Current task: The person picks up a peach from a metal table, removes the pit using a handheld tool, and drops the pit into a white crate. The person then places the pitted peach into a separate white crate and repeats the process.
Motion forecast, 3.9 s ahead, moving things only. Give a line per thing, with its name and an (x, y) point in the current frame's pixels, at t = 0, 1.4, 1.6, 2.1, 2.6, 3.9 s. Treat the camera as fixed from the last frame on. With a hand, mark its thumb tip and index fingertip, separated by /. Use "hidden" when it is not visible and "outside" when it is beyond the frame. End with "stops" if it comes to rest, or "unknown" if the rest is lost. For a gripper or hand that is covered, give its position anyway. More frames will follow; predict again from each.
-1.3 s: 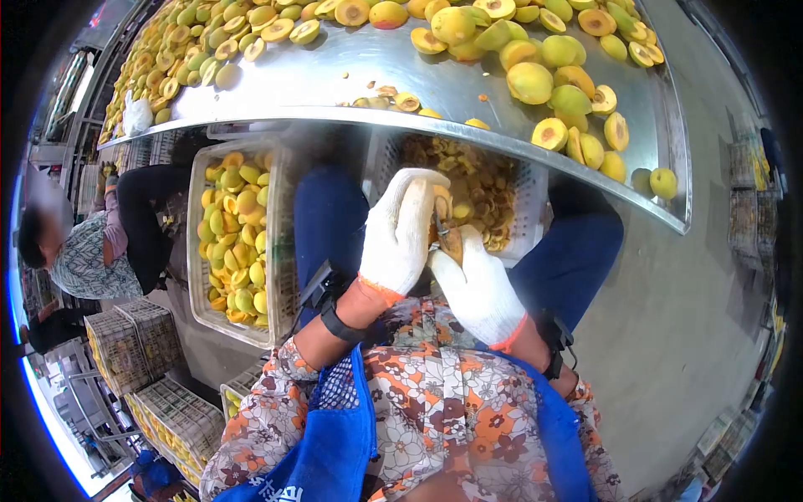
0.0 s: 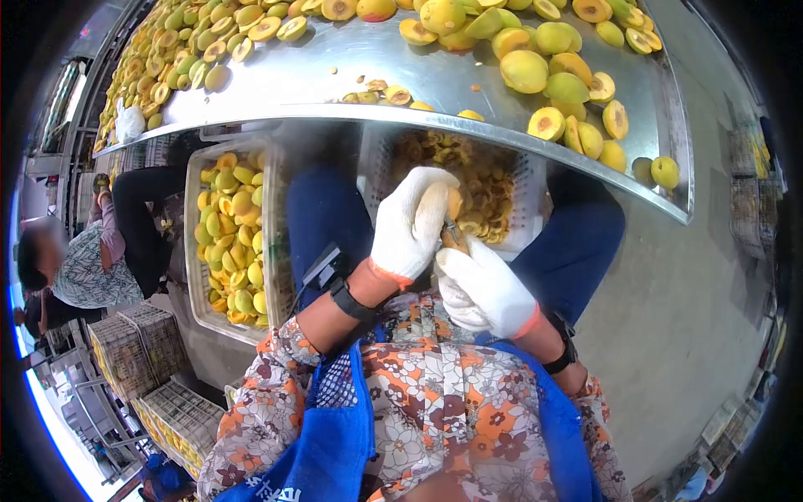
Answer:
wooden-handled pitting tool: (454, 237) (449, 231) (442, 232) (470, 215) (449, 217) (483, 254)
yellow peach half: (417, 33) (417, 33) (417, 33) (396, 84) (425, 178) (476, 218)
left hand: (442, 188)/(454, 189) (207, 175)/(189, 163) (356, 38)/(346, 22) (401, 81)/(394, 67) (404, 148)/(442, 146) (474, 200)/(491, 204)
right hand: (445, 256)/(439, 264) (443, 252)/(449, 264) (432, 255)/(442, 265) (453, 248)/(464, 224) (434, 257)/(437, 231) (464, 278)/(469, 274)

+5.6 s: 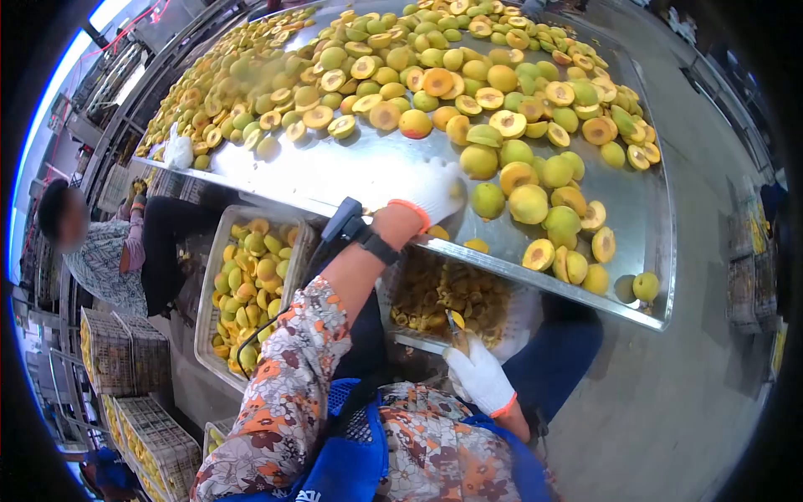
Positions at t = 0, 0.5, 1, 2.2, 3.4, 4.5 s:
wooden-handled pitting tool: (458, 334) (450, 325) (438, 345) (450, 345) (455, 351) (441, 332)
yellow peach half: (452, 192) (431, 286) (424, 312) (439, 324) (452, 314) hidden
left hand: (456, 200)/(453, 173) (406, 244)/(447, 256) (412, 270)/(442, 295) (441, 277)/(453, 315) (458, 306)/(465, 308) (236, 290)/(229, 282)
right hand: (447, 353)/(452, 351) (433, 342)/(455, 323) (424, 355)/(443, 343) (436, 367)/(448, 343) (447, 365)/(447, 372) (436, 353)/(439, 361)

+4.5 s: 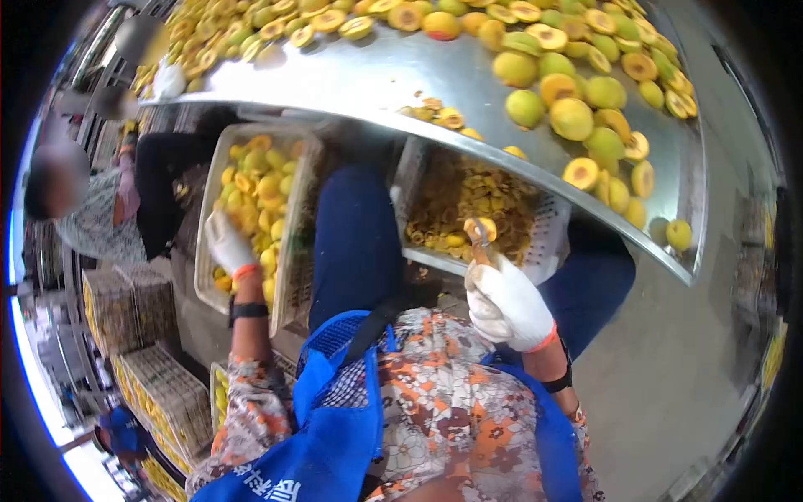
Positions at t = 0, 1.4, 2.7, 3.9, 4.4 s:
wooden-handled pitting tool: (481, 248) (499, 262) (492, 264) (478, 261) (430, 273)
yellow-green peach half: (524, 108) (494, 230) (485, 233) (488, 236) (371, 189)
left hand: (234, 211)/(226, 204) (485, 197)/(512, 209) (483, 228)/(496, 201) (493, 208)/(503, 225) (343, 166)/(371, 173)
right hand: (473, 273)/(476, 284) (481, 287)/(486, 265) (477, 285)/(481, 269) (484, 274)/(472, 290) (439, 303)/(431, 313)

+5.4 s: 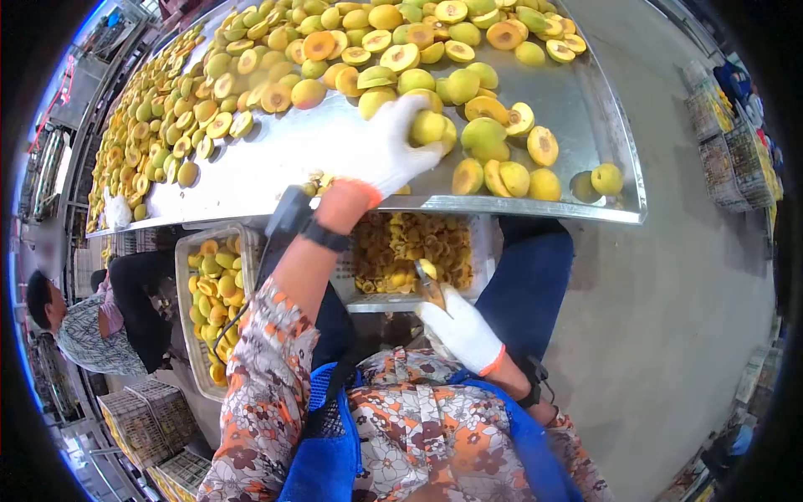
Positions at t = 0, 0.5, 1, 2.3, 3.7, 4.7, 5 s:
wooden-handled pitting tool: (430, 287) (413, 279) (404, 301) (411, 308) (397, 295) (384, 313) (374, 307)
large yellow peach half: (425, 127) (382, 242) (385, 262) (391, 279) (382, 258) (396, 277) (389, 267)
left hand: (433, 144)/(427, 105) (352, 212)/(390, 210) (357, 230)/(384, 232) (388, 252)/(389, 274) (374, 253)/(384, 239) (376, 274)/(398, 270) (366, 263)/(388, 262)
right hand: (420, 307)/(427, 310) (395, 303)/(415, 268) (388, 318)/(406, 297) (404, 316)/(418, 300) (385, 309)/(383, 304) (395, 321)/(381, 335) (389, 308)/(367, 325)

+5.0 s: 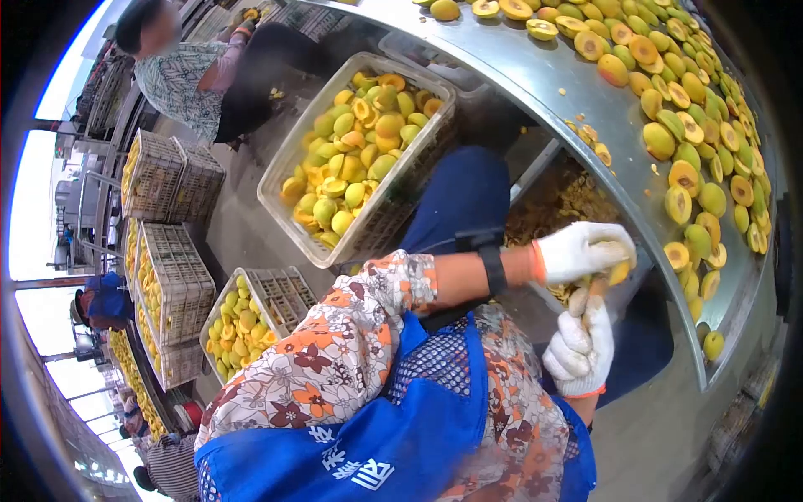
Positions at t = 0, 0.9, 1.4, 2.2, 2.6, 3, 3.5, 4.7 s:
wooden-handled pitting tool: (596, 289) (591, 274) (590, 278) (588, 290) (576, 288) (593, 299) (616, 293) (600, 300)
large yellow peach half: (614, 267) (601, 256) (603, 255) hidden hidden hidden hidden hidden
yellow peach half: (678, 205) (678, 205) (678, 205) (678, 205) (678, 205) (682, 222) (618, 246) (608, 261)
left hand: (626, 256)/(627, 268) (612, 231)/(617, 250) (611, 231)/(614, 242) (377, 138)/(379, 132) (575, 132)/(577, 112) (681, 230)/(694, 212) (635, 232)/(639, 230) (627, 251)/(624, 265)
right hand: (598, 298)/(585, 299) (585, 291)/(577, 304) (586, 292)/(577, 303) (573, 304)/(566, 312) (563, 303)/(562, 303) (580, 311)/(586, 304) (596, 308)/(615, 290) (583, 313)/(581, 306)

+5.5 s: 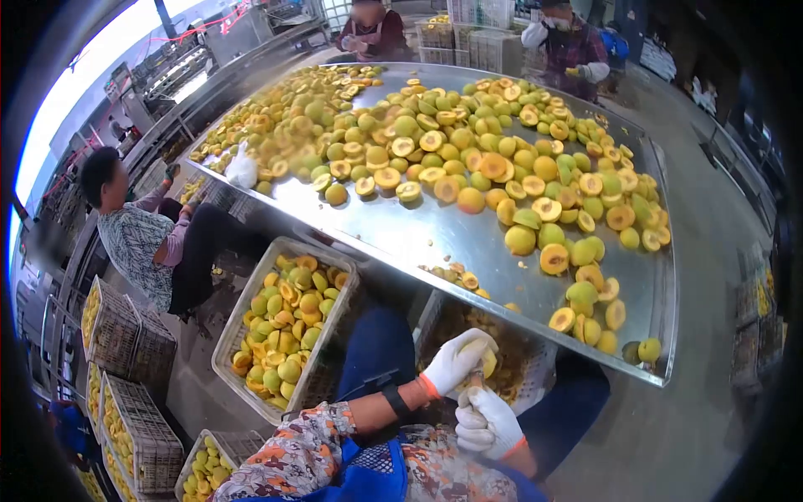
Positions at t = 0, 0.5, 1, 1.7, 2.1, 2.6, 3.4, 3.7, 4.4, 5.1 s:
wooden-handled pitting tool: (474, 380) (470, 376) (473, 373) (481, 382) (490, 380) (496, 370) (488, 379) (487, 386) (488, 374) (488, 378)
yellow peach half: (483, 361) (480, 360) (344, 309) hidden hidden hidden hidden hidden hidden hidden
orange-fleshed peach half: (553, 259) (553, 259) (553, 259) (556, 257) (525, 279) (482, 337) (477, 348) stops
left hand: (480, 347)/(490, 348) (477, 334)/(489, 344) (328, 294)/(342, 293) (554, 262)/(561, 234) (530, 281)/(528, 261) (485, 332)/(499, 317) (483, 341)/(482, 334) (490, 349)/(492, 343) (490, 339)/(501, 329) (487, 348)/(496, 336)
right hand: (472, 394)/(465, 405) (473, 387)/(464, 398) (466, 392)/(463, 403) (471, 393)/(473, 398) (479, 392)/(482, 393) (479, 382)/(492, 372) (475, 392)/(484, 381) (471, 403)/(479, 388) (476, 387)/(485, 376) (475, 391)/(472, 387)

